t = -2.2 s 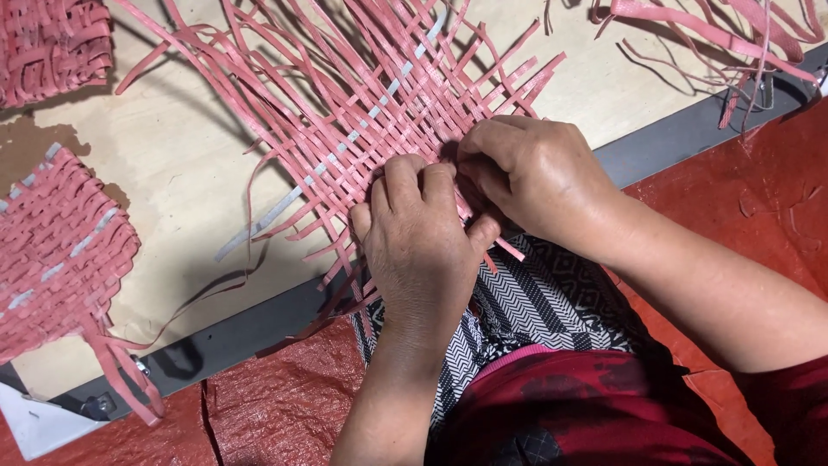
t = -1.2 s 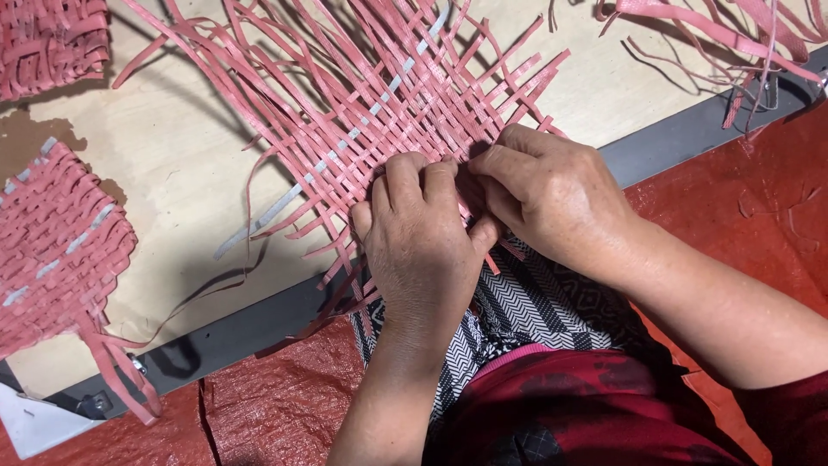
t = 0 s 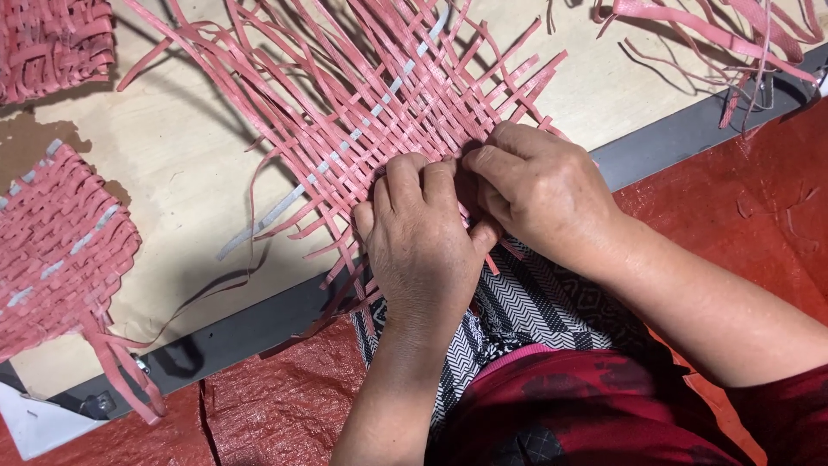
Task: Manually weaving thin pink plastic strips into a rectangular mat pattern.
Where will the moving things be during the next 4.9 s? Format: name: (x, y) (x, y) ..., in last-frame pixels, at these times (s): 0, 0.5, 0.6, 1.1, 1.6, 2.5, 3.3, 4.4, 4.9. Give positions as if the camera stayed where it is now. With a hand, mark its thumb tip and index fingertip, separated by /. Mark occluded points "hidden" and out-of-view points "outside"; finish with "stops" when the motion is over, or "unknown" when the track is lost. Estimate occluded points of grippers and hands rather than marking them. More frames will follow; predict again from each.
unfinished pink woven mat with loose strip ends: (389, 132) (388, 131) (386, 126) (358, 107) (354, 110) (357, 106) stops
left hand: (481, 227)/(450, 177) (483, 224)/(446, 178) (483, 218)/(442, 174) (450, 198)/(414, 140) (453, 199)/(412, 142) (439, 166)/(420, 136) (448, 172)/(420, 135) (466, 175)/(425, 137) (456, 182)/(421, 144)
right hand: (494, 167)/(477, 162) (463, 185)/(462, 165) (473, 187)/(473, 139) (440, 183)/(440, 161) (438, 174)/(438, 164) (469, 181)/(469, 178) (494, 216)/(493, 177) (489, 190)/(493, 172) (470, 172)/(496, 164)

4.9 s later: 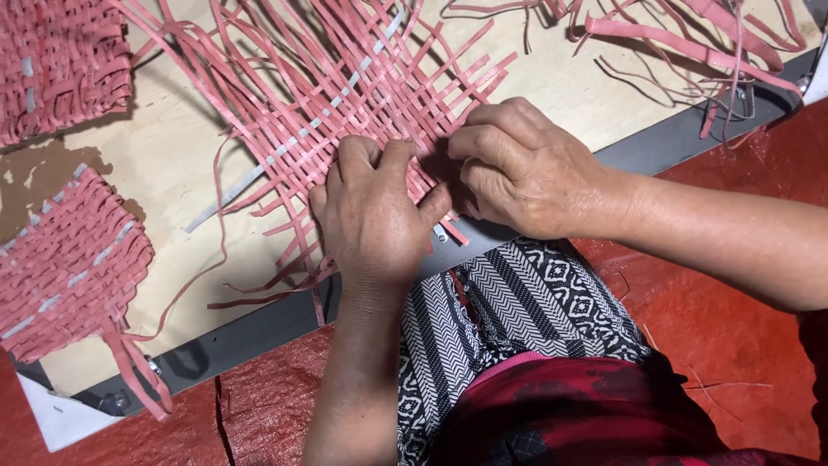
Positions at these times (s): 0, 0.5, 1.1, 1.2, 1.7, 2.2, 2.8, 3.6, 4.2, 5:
left hand: (444, 192)/(410, 157) (440, 203)/(410, 162) (460, 197)/(426, 176) (470, 195)/(441, 192) (468, 202)/(450, 191) (465, 195)/(455, 189) (457, 191)/(446, 187) (451, 203)/(435, 175) (453, 197)/(431, 172) (446, 211)/(419, 165)
right hand: (450, 183)/(476, 175) (464, 210)/(467, 195) (467, 165)/(466, 166) (463, 172)/(461, 168) (460, 190)/(454, 177) (467, 180)/(455, 164) (472, 191)/(462, 168) (464, 198)/(466, 201) (463, 171)/(466, 158) (453, 172)/(451, 159)

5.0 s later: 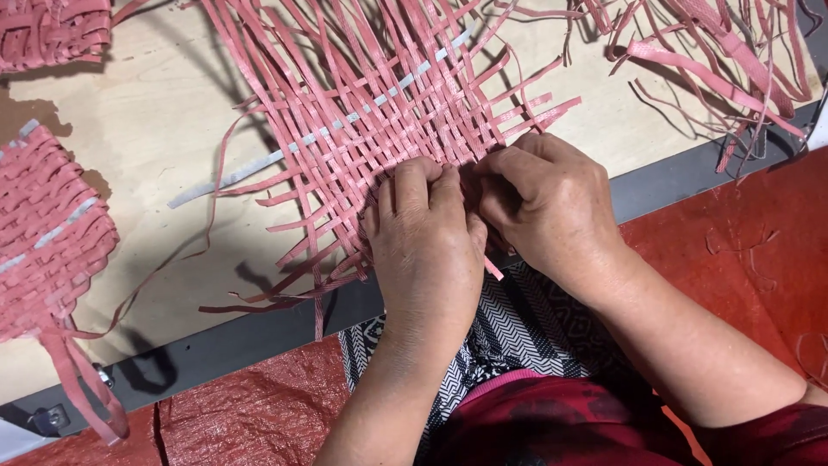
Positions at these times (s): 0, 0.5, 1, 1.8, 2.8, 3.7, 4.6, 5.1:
unfinished pink woven mat with loose strip ends: (380, 136) (386, 134) (385, 132) (383, 132) (402, 132) (416, 130) stops
left hand: (470, 226)/(450, 174) (470, 221)/(459, 194) (449, 174)/(452, 121) (440, 171)/(467, 137) (440, 176)/(465, 151) stops
right hand: (480, 185)/(481, 171) (475, 176)/(474, 163) (481, 180)/(476, 161) (475, 176)/(487, 162) (549, 207)/(547, 179) (553, 185)/(555, 164) (555, 205)/(553, 201) (533, 226)/(531, 201)

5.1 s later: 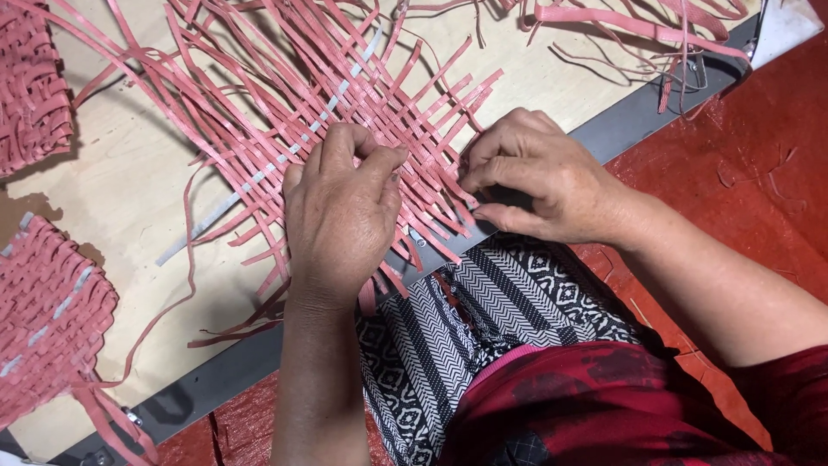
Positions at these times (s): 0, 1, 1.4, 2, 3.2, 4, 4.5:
left hand: (385, 185)/(401, 154) (397, 182)/(403, 158) (412, 186)/(405, 158) (418, 191)/(409, 159) (415, 189)/(402, 171) (417, 197)/(410, 164) (418, 198)/(427, 148)
right hand: (470, 211)/(464, 188) (465, 191)/(456, 184) (473, 190)/(463, 189) (458, 166)/(463, 164) (444, 162)/(440, 153) (466, 173)/(469, 126) (447, 179)/(437, 167)

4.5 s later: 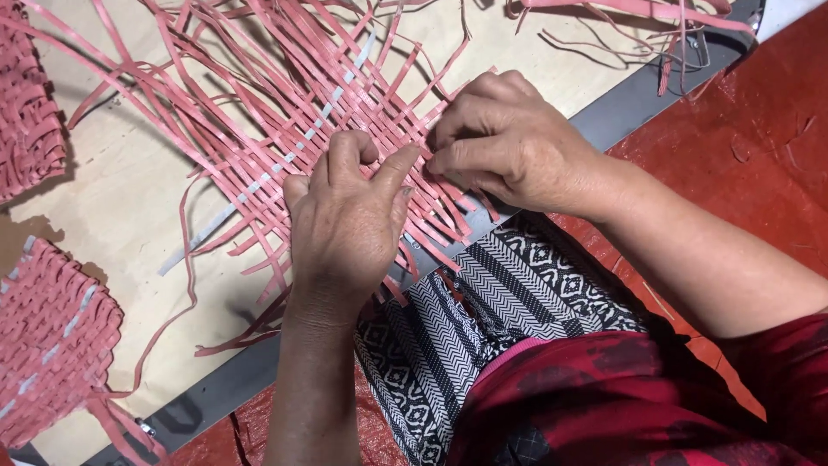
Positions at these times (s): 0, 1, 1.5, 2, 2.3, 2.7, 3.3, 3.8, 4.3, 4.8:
unfinished pink woven mat with loose strip ends: (336, 153) (350, 146) (320, 197) (315, 198) (307, 197) (302, 195) (253, 160) (235, 65) (254, 131) (334, 158)
left hand: (410, 199)/(415, 149) (400, 199)/(421, 145) (351, 308)/(338, 261) (342, 423)/(329, 402) (340, 401)/(296, 382) (330, 360)/(274, 333) (374, 367)/(327, 324) (331, 260)/(288, 186) (502, 295)/(433, 176) (448, 221)/(434, 184)
right hand: (435, 181)/(425, 169) (495, 169)/(463, 157) (465, 272)/(423, 215) (414, 362)/(349, 284) (367, 364)/(303, 276) (343, 312)/(312, 258) (338, 220)/(329, 210) (369, 202)/(302, 140) (436, 229)/(416, 126) (540, 216)/(536, 183)

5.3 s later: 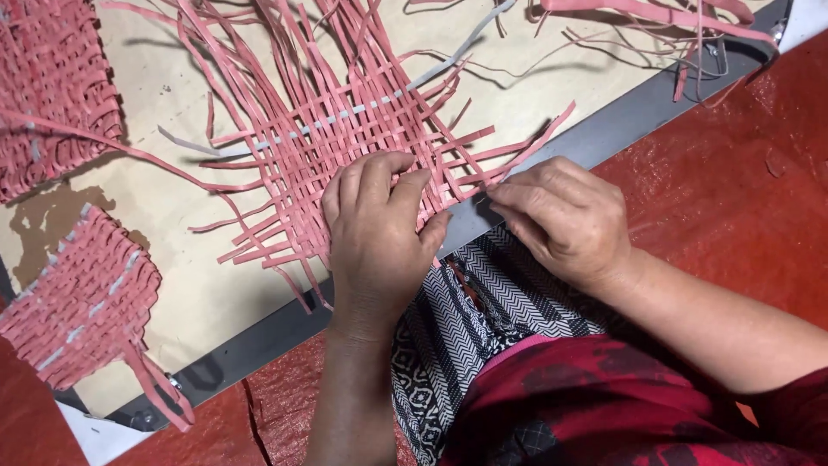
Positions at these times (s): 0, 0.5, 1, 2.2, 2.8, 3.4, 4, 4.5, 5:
unfinished pink woven mat with loose strip ends: (347, 158) (340, 160) (339, 159) (340, 169) (336, 166) (338, 163) (338, 161) (331, 160) (328, 155)
left hand: (443, 218)/(423, 179) (442, 205)/(422, 172) (442, 204)/(429, 167) (373, 241)/(360, 206) (380, 234)/(370, 203) (379, 233)/(369, 204) (381, 235)/(373, 202) (381, 233)/(372, 202) (411, 218)/(384, 212)
right hand: (492, 199)/(492, 197) (482, 187)/(478, 178) (463, 207)/(464, 198) (446, 185)/(433, 147) (430, 235)/(421, 228) (443, 252)/(436, 226) (438, 267)/(436, 226) (412, 222)/(433, 204) (394, 194)/(420, 182)

